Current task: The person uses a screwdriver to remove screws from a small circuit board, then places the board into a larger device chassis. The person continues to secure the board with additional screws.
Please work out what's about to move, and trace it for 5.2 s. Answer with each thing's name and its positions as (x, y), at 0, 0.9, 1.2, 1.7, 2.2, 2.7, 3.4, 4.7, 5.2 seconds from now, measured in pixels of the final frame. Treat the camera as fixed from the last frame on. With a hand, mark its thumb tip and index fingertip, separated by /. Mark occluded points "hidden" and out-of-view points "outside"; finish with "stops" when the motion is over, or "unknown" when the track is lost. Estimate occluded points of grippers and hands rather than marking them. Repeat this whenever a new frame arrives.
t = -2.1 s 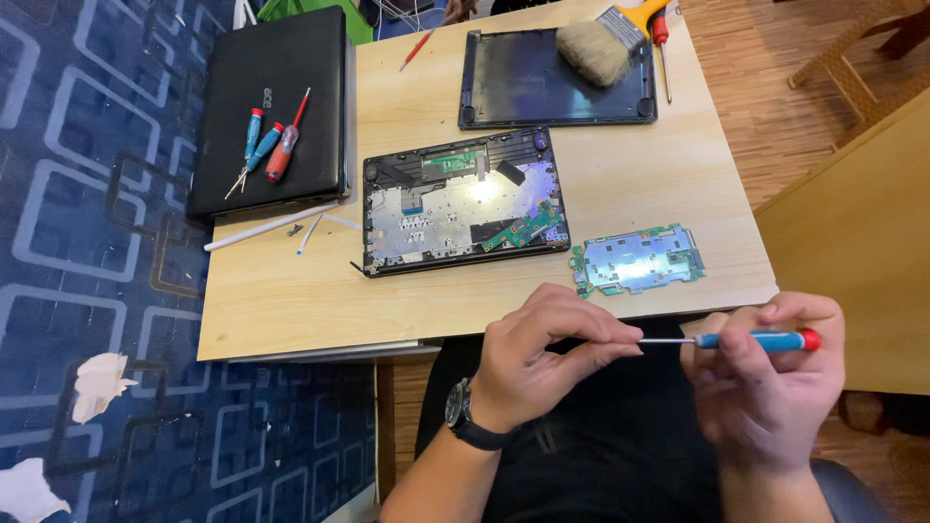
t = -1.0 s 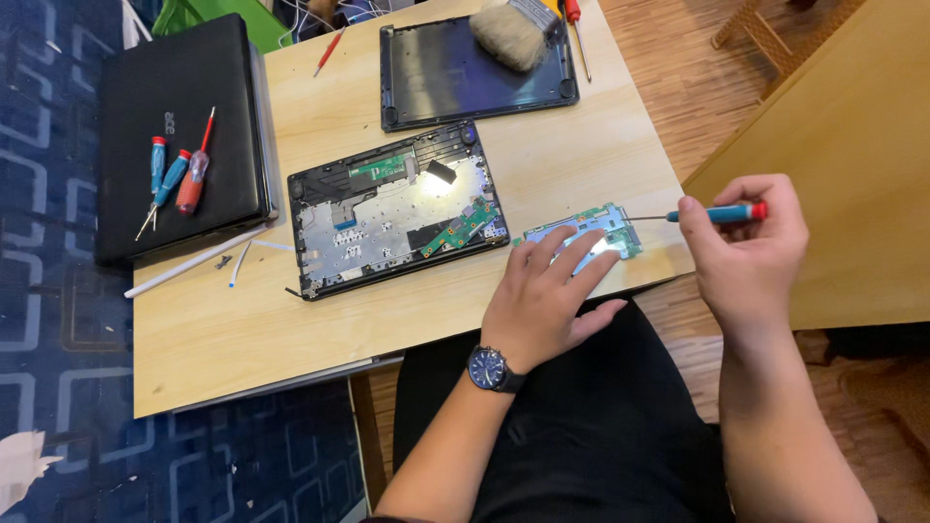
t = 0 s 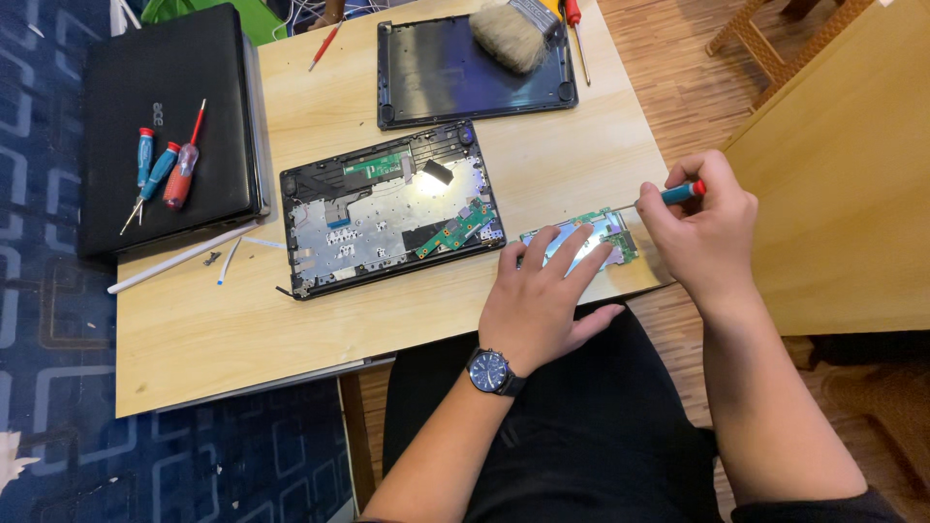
teal precision screwdriver with red cap: (664, 198) (674, 208) (670, 210) (668, 211) (658, 203) (628, 185) (615, 197) (629, 184) (626, 189)
left hand: (617, 307)/(605, 249) (614, 307)/(605, 247) (614, 308)/(604, 248) (613, 308)/(603, 248) (612, 308)/(604, 250) (611, 309)/(599, 246) (608, 308)/(596, 247) (588, 305)/(586, 285) (592, 307)/(587, 288)
right hand: (650, 189)/(675, 196) (670, 199)/(698, 198) (666, 202)/(692, 200) (662, 203)/(688, 203) (652, 202)/(668, 198) (601, 178)/(663, 208) (605, 170)/(604, 134) (596, 192)/(636, 163) (612, 193)/(627, 187)

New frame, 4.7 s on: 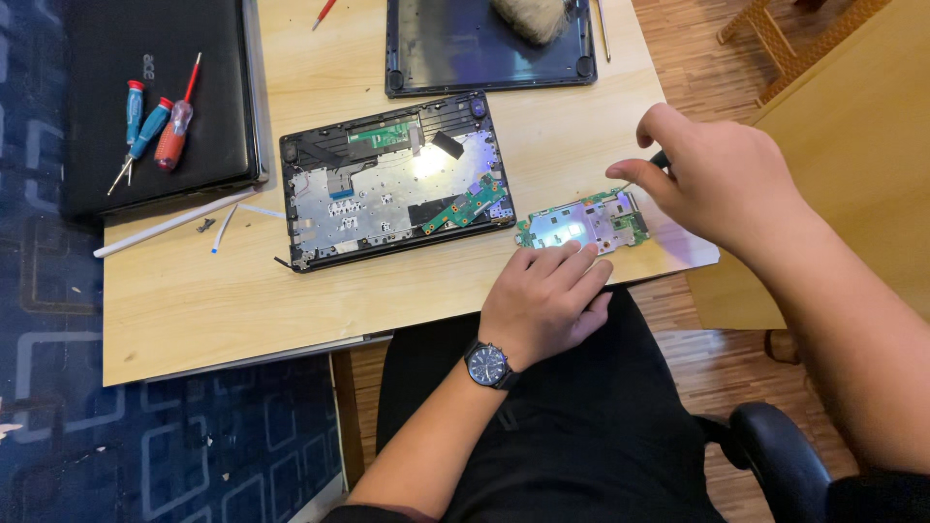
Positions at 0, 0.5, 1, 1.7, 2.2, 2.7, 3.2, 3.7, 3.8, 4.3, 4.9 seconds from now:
teal precision screwdriver with red cap: (651, 166) (648, 170) (649, 185) (652, 215) (643, 218) stops
left hand: (601, 289)/(601, 268) (606, 291)/(602, 272) (605, 295)/(604, 267) (561, 236)/(559, 211) (558, 237)/(565, 230) (565, 242)/(567, 233) stops
right hand: (616, 172)/(659, 143) (633, 174)/(649, 169) (640, 174)/(659, 171) (640, 200)/(660, 193) (633, 207)/(652, 195) (635, 207)/(652, 196) (635, 206)/(652, 197) (639, 206)/(654, 198) (639, 206)/(654, 197) (635, 209)/(649, 202) (633, 211)/(649, 203)

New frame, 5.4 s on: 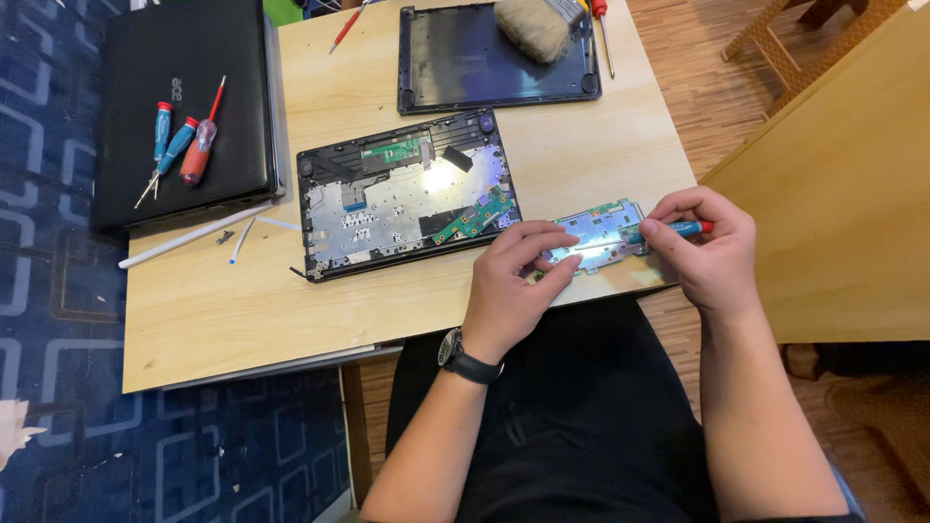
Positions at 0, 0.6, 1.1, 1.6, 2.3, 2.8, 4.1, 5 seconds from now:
left hand: (578, 259)/(577, 238) (581, 258)/(572, 245) (576, 257)/(573, 248) (573, 258)/(570, 248) (573, 258)/(572, 245) (554, 248)/(559, 233) (578, 260)/(575, 257) (578, 259)/(578, 250)

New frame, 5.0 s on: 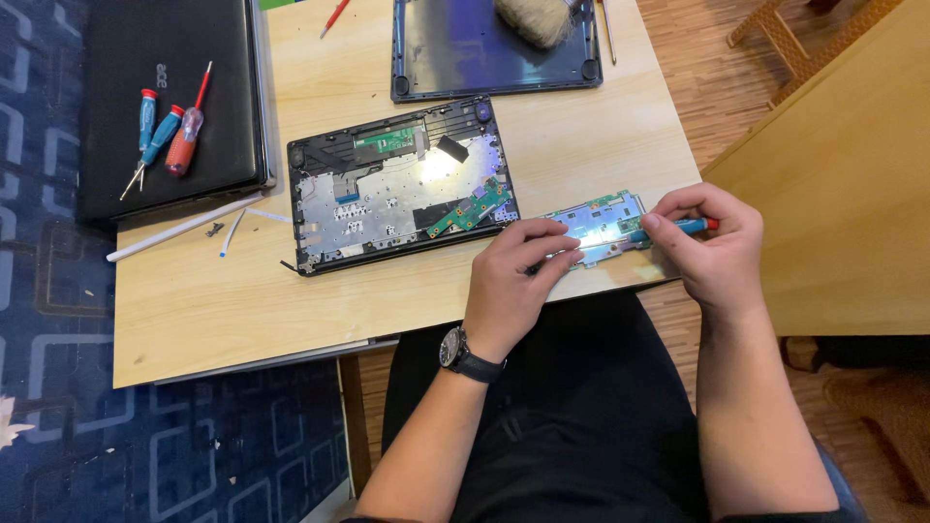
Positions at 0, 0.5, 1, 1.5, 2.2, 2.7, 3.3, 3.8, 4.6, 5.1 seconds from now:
teal precision screwdriver with red cap: (652, 232) (652, 233) (652, 233) (652, 234) (651, 234) (651, 234) (612, 221) (611, 222) (608, 223) (571, 196)
small circuit board with metal shield: (593, 230) (593, 230) (593, 230) (592, 229) (592, 231) (594, 231) (572, 236) stops
left hand: (575, 254)/(576, 244) (581, 259)/(582, 241) (568, 256)/(573, 250) (569, 257)/(574, 254) (569, 254)/(572, 253) (559, 252)/(572, 246) (563, 279)/(549, 249) (560, 280)/(546, 250) stops
right hand: (643, 216)/(657, 218) (644, 216)/(658, 218) (644, 216)/(658, 220) (643, 216)/(656, 220) (643, 217)/(656, 219) (643, 217)/(656, 218) (601, 220)/(621, 198) (600, 218)/(614, 199) (600, 218)/(609, 207) (546, 188)/(552, 176)

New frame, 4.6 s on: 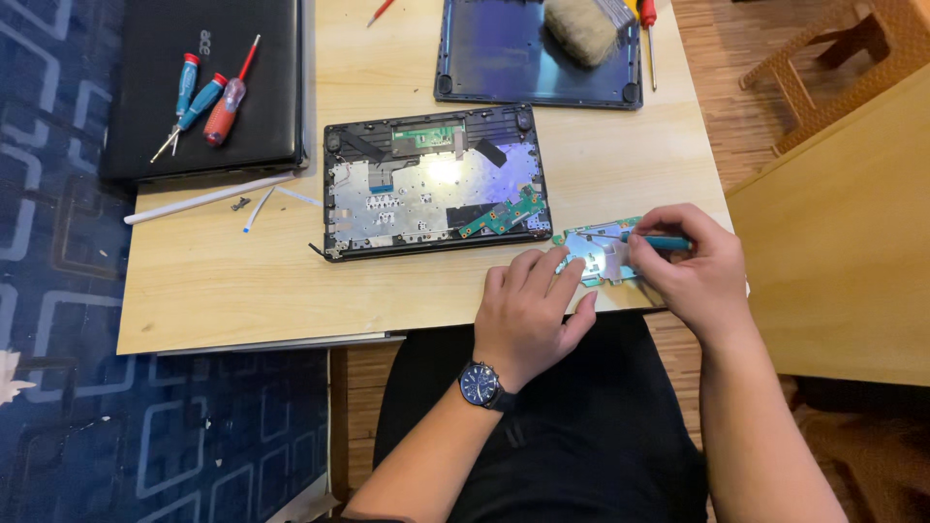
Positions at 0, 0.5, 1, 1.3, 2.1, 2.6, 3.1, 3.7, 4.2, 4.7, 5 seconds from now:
teal precision screwdriver with red cap: (641, 241) (614, 210) (601, 203) (595, 216) (601, 210) (609, 206) (595, 214) (677, 204) (744, 195) (739, 204) (730, 203)
small circuit board with metal shield: (606, 251) (608, 254) (606, 255) (598, 257) (604, 259) (607, 257) (600, 258) (579, 267) (618, 276) (570, 298) (387, 225)
left hand: (589, 291)/(581, 263) (586, 291)/(580, 262) (587, 290)/(578, 264) (588, 291)/(579, 265) (589, 291)/(578, 263) (589, 293)/(578, 264) (590, 292)/(579, 265) (587, 297)/(577, 269) (599, 324)/(565, 292) (558, 342)/(543, 278) (383, 275)/(334, 212)
right hand: (633, 235)/(644, 225) (590, 199)/(595, 189) (590, 210)/(594, 197) (593, 224)/(577, 206) (593, 228)/(598, 200) (592, 216)/(605, 196) (586, 224)/(585, 215) (581, 230)/(575, 228) (740, 180)/(753, 185) (734, 190)/(754, 192) (725, 190)/(738, 191)

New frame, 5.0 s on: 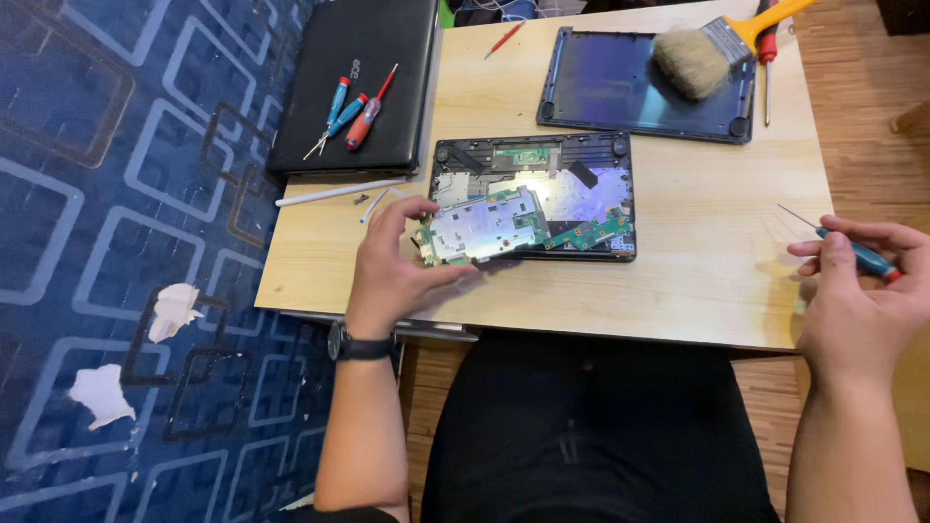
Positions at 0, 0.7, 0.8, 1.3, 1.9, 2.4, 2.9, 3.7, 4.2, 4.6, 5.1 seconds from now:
teal precision screwdriver with red cap: (843, 245) (842, 242) (841, 247) (842, 247) (841, 242) (697, 219) (746, 225) (544, 175) stops
small circuit board with metal shield: (482, 228) (485, 216) (489, 222) (498, 226) (481, 222) (487, 236) (544, 273) stops
open laptop chassis: (533, 196) (533, 196) (533, 196) (533, 196) (533, 196) (538, 208) (597, 248) (595, 239) stops
left hand: (473, 271)/(440, 212) (478, 239)/(457, 192) (480, 245)/(463, 198) (495, 181)/(468, 202) (484, 233)/(444, 192) (499, 273)/(436, 213) (529, 284)/(500, 227) (549, 298)/(525, 253) stops
right hand: (837, 231)/(853, 233) (832, 231)/(840, 226) (833, 234)/(842, 231) (834, 236)/(847, 237) (827, 233)/(837, 233) (615, 256)/(640, 242) (669, 261)/(674, 236) (543, 234)/(528, 231) (555, 237)/(529, 232) (563, 247)/(530, 232) (546, 238)/(528, 232)

